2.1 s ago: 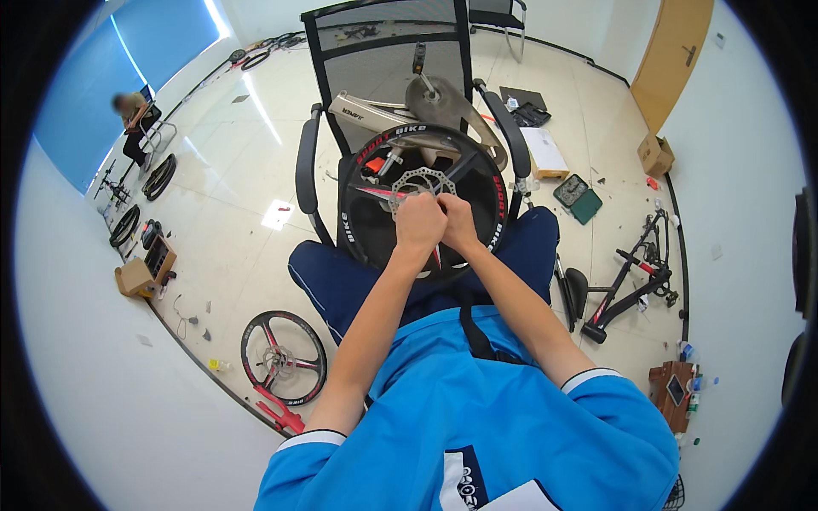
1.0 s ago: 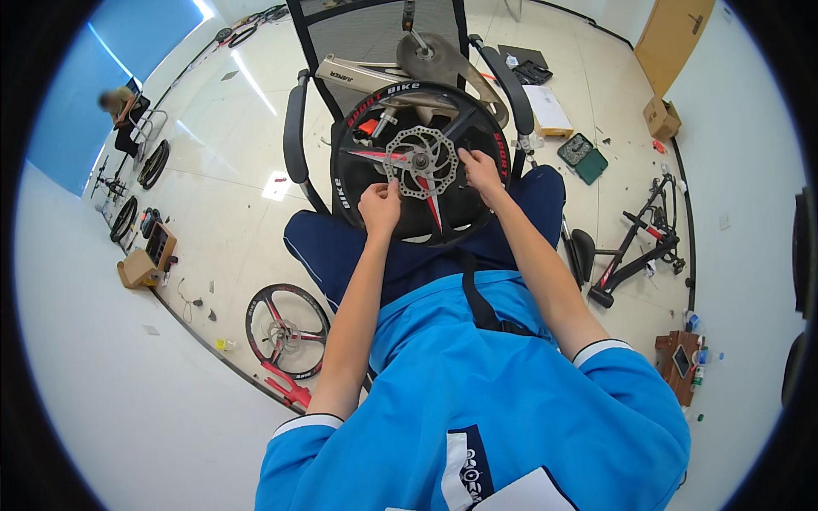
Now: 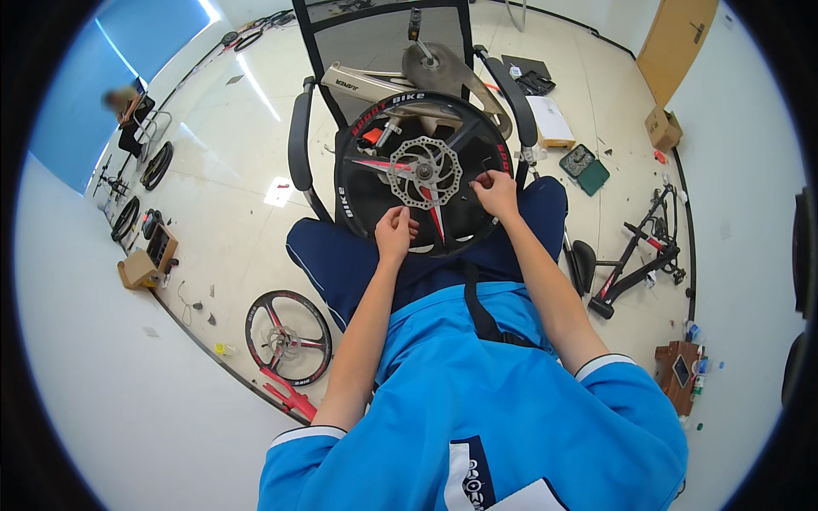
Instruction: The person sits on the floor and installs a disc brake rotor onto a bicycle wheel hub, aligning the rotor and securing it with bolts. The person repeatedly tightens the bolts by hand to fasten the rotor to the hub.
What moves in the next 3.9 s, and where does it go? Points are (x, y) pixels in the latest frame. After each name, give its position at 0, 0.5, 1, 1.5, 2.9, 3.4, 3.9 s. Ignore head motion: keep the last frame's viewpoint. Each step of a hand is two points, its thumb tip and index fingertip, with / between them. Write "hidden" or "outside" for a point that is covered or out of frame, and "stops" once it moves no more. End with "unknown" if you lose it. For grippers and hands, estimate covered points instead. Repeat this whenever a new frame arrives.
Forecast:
small dark hex key: (484, 180) (444, 166) stops
small black rotor bolt: (473, 184) (435, 170) stops
right hand: (473, 184)/(480, 181) (437, 175)/(442, 167) stops

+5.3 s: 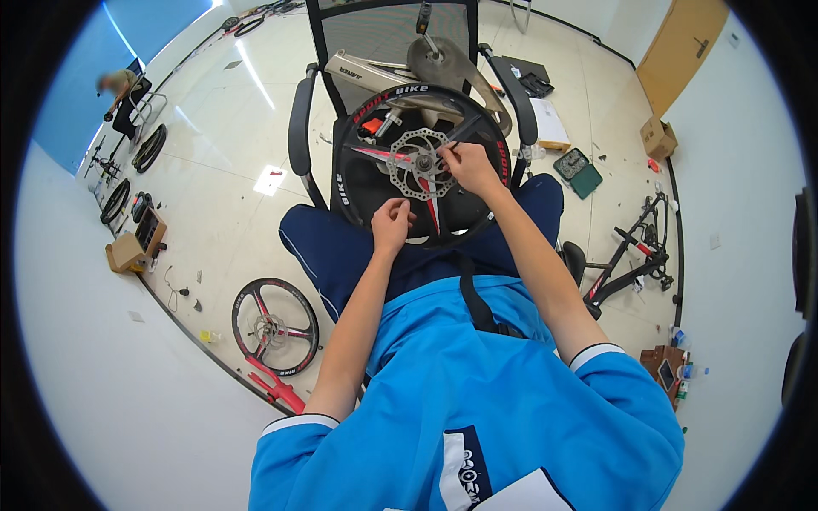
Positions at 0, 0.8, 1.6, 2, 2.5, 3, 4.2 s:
left hand: (407, 202)/(409, 204) (444, 153)/(441, 148) (440, 149)/(434, 141) (446, 151)/(439, 145) (443, 149)/(438, 140) (442, 148)/(430, 133) (438, 165)/(435, 160)
right hand: (441, 151)/(441, 154) (440, 162)/(442, 160) (434, 158)/(434, 151) (439, 154)/(442, 153) (436, 156)/(441, 154) (437, 158)/(442, 155) (455, 139)/(455, 140)

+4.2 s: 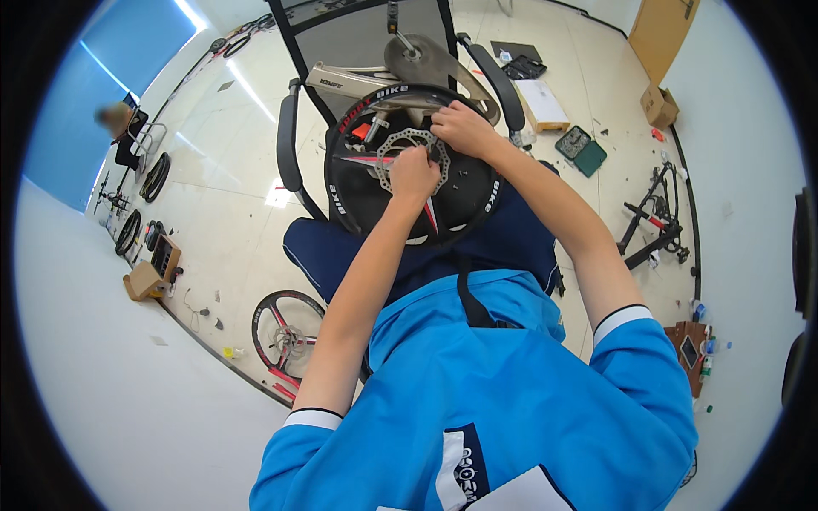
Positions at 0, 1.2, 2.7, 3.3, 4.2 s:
right hand: (442, 134)/(442, 135) (423, 133)/(426, 135) (422, 134)/(426, 135) (434, 138)/(434, 137) (438, 158)/(443, 146)

